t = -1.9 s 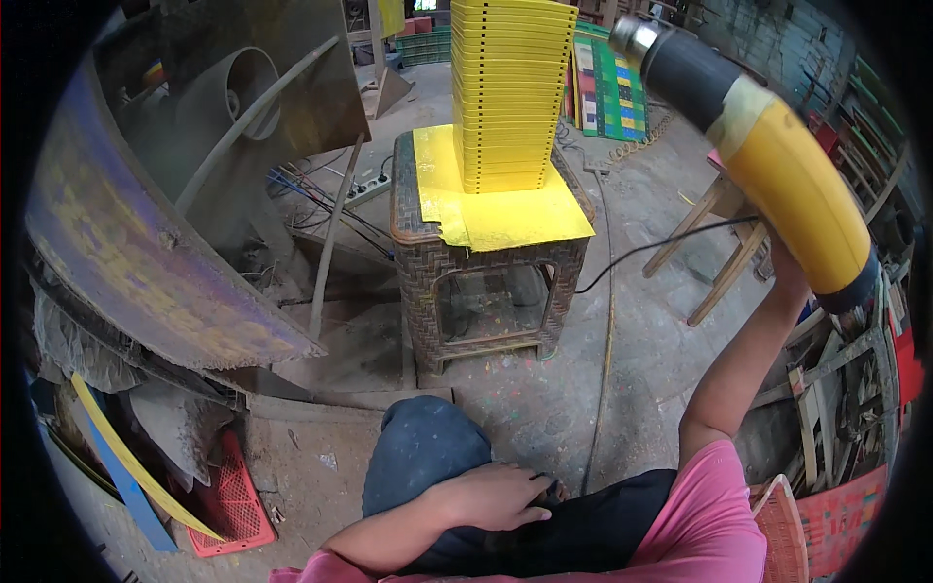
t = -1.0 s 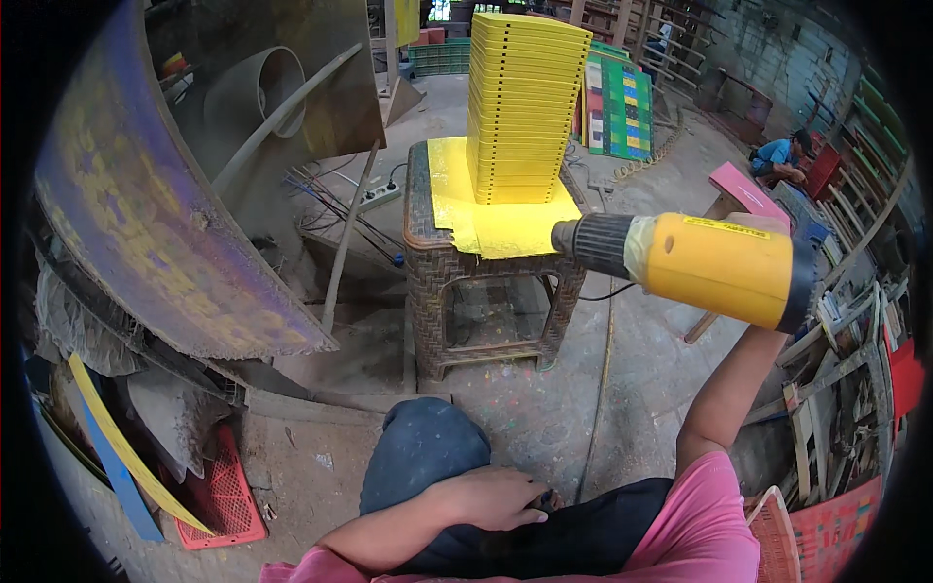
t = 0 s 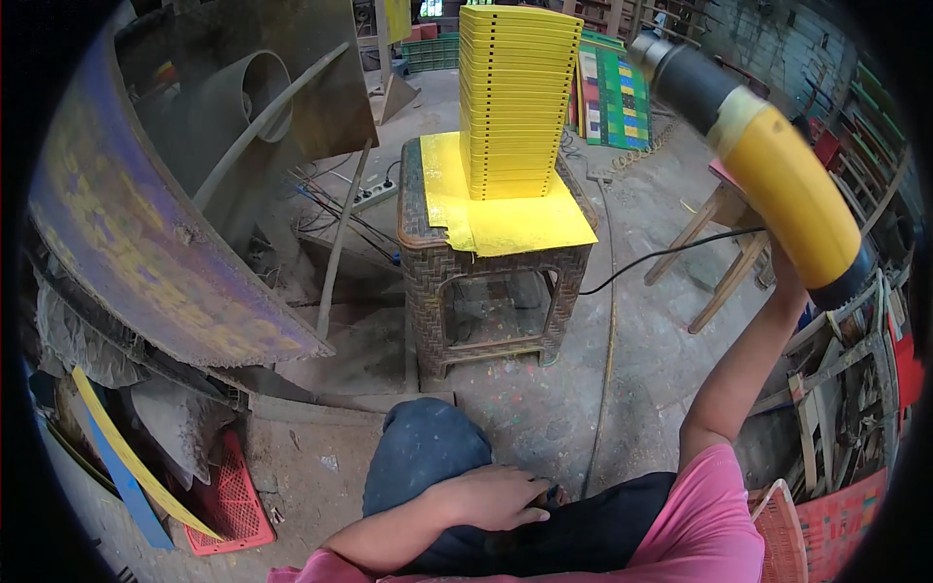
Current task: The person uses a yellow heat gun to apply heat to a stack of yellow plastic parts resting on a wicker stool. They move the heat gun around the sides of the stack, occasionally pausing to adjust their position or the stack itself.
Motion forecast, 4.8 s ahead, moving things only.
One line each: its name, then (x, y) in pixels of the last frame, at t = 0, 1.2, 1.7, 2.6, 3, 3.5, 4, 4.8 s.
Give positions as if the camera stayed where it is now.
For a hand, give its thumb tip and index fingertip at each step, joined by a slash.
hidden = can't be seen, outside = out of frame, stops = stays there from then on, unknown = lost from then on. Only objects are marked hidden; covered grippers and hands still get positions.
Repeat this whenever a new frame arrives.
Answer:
yellow heat gun: (768, 160) (741, 193) (726, 234) (745, 222) (762, 205) (762, 281) (712, 250) (729, 236)
right hand: (781, 218)/(801, 191) (794, 238)/(805, 212) (783, 230)/(802, 207) (808, 235)/(816, 210) (789, 235)/(796, 206) (836, 292)/(832, 253) (808, 260)/(805, 226) (833, 275)/(831, 236)

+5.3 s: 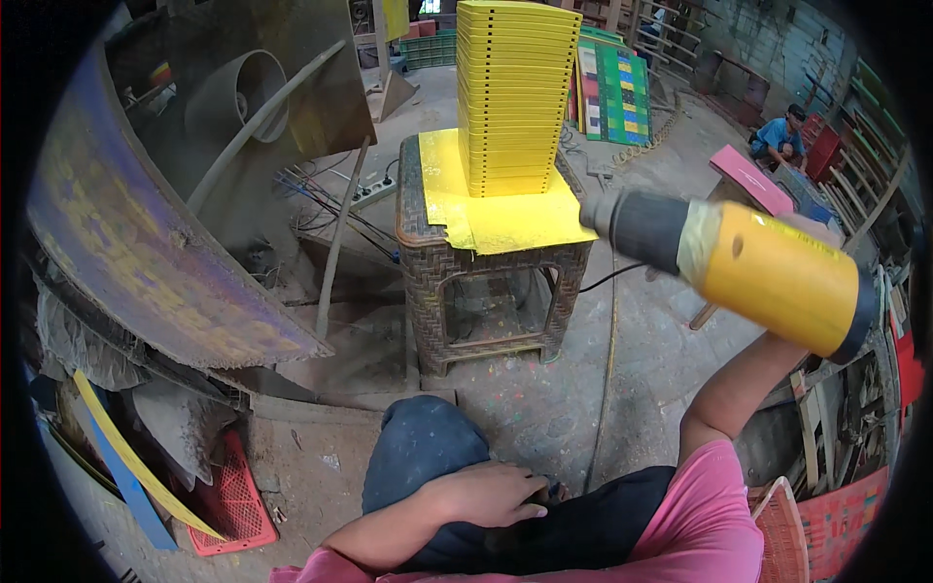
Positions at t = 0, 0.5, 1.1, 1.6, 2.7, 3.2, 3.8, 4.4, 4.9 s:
yellow heat gun: (744, 262) (799, 170) (802, 155) (798, 159) (777, 192) (746, 263) (755, 249) (767, 178) (727, 203)
small yellowish sanding pad: hidden hidden hidden hidden hidden hidden hidden (550, 489) (598, 421)
left hand: (543, 514)/(544, 482) (543, 515)/(544, 484) (544, 513)/(545, 483) (543, 513)/(543, 482) (542, 512)/(545, 482) (541, 511)/(543, 482) (546, 507)/(545, 481) (541, 497)/(557, 495) (608, 436)/(610, 430)
right hand: (838, 294)/(837, 245) (804, 227)/(831, 203) (786, 211)/(811, 185) (809, 220)/(810, 188) (819, 238)/(832, 212) (830, 264)/(824, 236) (801, 223)/(826, 203) (743, 196)/(752, 188) (773, 230)/(756, 209)

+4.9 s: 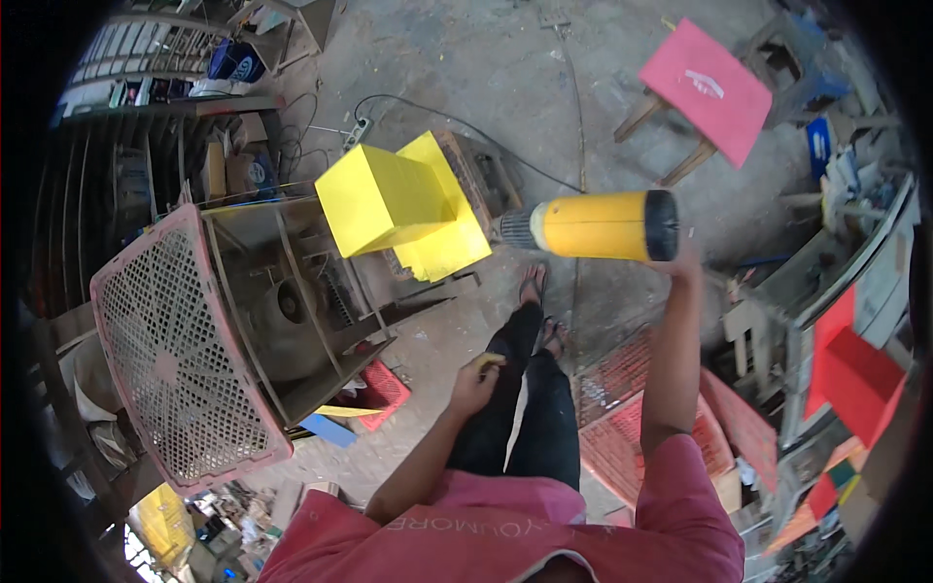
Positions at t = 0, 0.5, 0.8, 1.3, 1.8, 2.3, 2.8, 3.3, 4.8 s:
yellow heat gun: (586, 226) (530, 145) (514, 61) (447, 21) (333, 30) (357, 73) (436, 71) (421, 82) (303, 119)
small yellowish sanding pad: (493, 360) (471, 369) (480, 332) hidden hidden hidden hidden hidden hidden
left hand: (495, 368)/(500, 362) (467, 359)/(477, 359) (489, 317)/(498, 316) (564, 287)/(574, 282) (493, 130)/(521, 128) (527, 32)/(538, 73) (538, 33)/(544, 63) (524, 34)/(533, 56) (450, 60)/(456, 78)
right hand: (625, 257)/(633, 213) (552, 162)/(543, 133) (535, 78)/(528, 62) (481, 22)/(467, 22) (354, 15)/(352, 22) (369, 57)/(369, 65) (405, 69)/(408, 82) (401, 60)/(397, 69) (321, 106)/(306, 115)

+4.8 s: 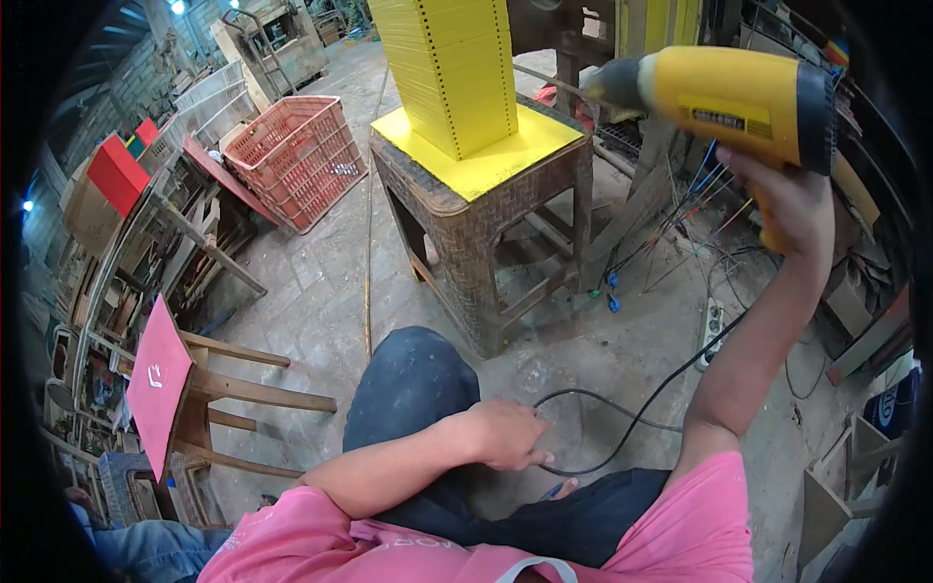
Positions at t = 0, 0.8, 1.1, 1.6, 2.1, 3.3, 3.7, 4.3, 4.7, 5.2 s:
yellow heat gun: (717, 99) (679, 108) (748, 49) (704, 144) (744, 68) (748, 57) (716, 138) (715, 71) (757, 161) (780, 68)
left hand: (548, 459)/(537, 429) (546, 457)/(535, 432) (540, 451)/(529, 424) (540, 451)/(528, 426) (539, 447)/(527, 423) stops
right hand: (725, 165)/(736, 132) (693, 170)/(701, 127) (726, 86)/(731, 68) (724, 197)/(736, 138) (744, 139)/(753, 102) (741, 117)/(749, 90) (740, 183)/(754, 141) (709, 135)/(727, 103) (794, 205)/(808, 173) (758, 100)/(773, 96)

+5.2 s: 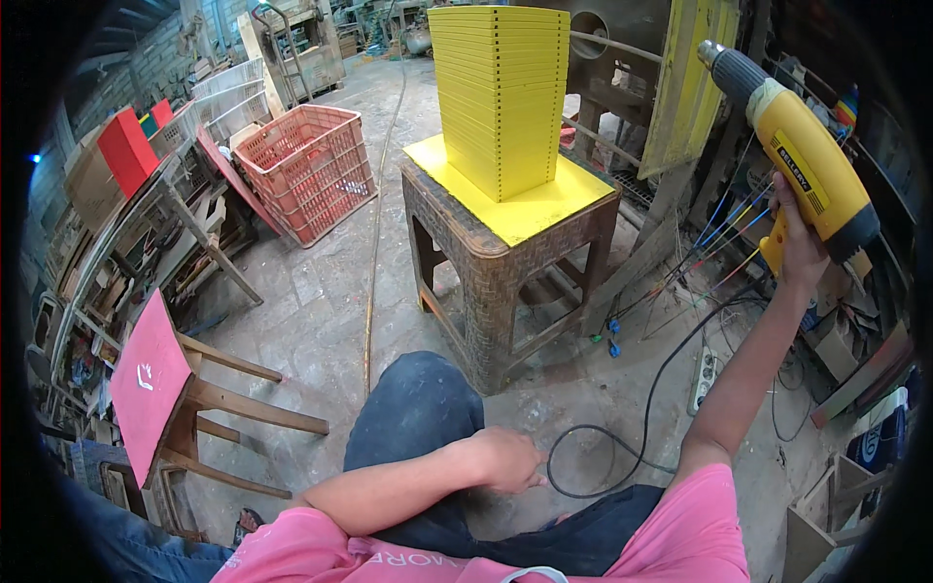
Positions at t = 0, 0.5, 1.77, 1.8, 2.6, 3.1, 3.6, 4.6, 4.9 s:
yellow heat gun: (795, 146) (789, 134) (742, 215) (742, 225) (726, 238) (769, 144) (709, 153) (736, 118) (719, 130)
right hand: (772, 174)/(784, 169) (769, 172)/(781, 152) (762, 254)/(770, 216) (762, 263)/(771, 224) (769, 270)/(791, 230) (734, 185)/(755, 159) (707, 213)/(722, 173) (716, 152)/(731, 144) (696, 167)/(713, 159)

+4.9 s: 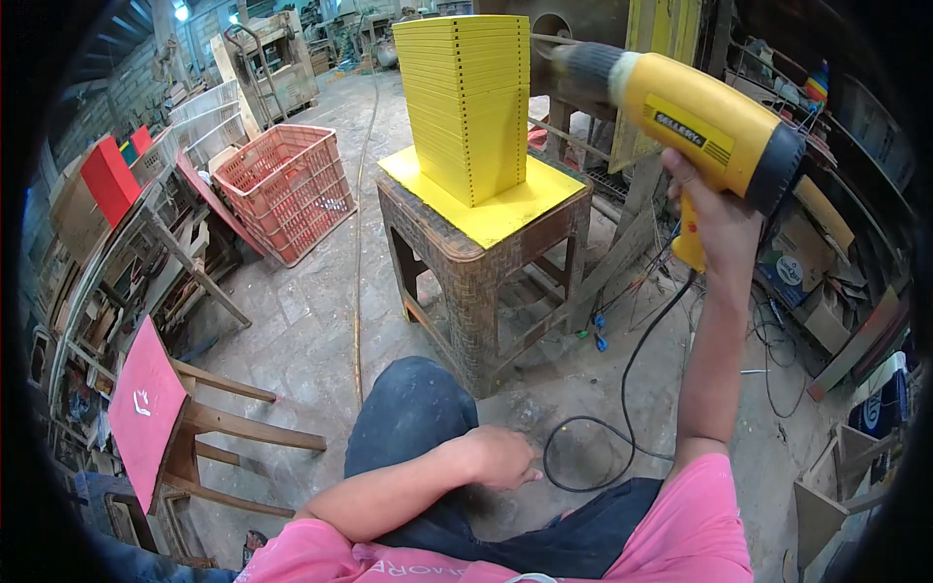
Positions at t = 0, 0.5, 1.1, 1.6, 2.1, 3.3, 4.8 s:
yellow heat gun: (685, 117) (699, 117) (669, 132) (643, 164) (686, 153) (711, 160) (717, 158)
left hand: (539, 476)/(527, 460) (538, 476)/(527, 460) (543, 475)/(532, 459) (546, 475)/(534, 460) (563, 470)/(530, 467) (551, 473)/(530, 462) (546, 476)/(530, 462)
right hand: (664, 154)/(681, 145) (677, 152)/(691, 145) (664, 180)/(669, 159) (651, 213)/(663, 189) (680, 200)/(695, 177) (709, 218)/(723, 186) (714, 210)/(730, 180)

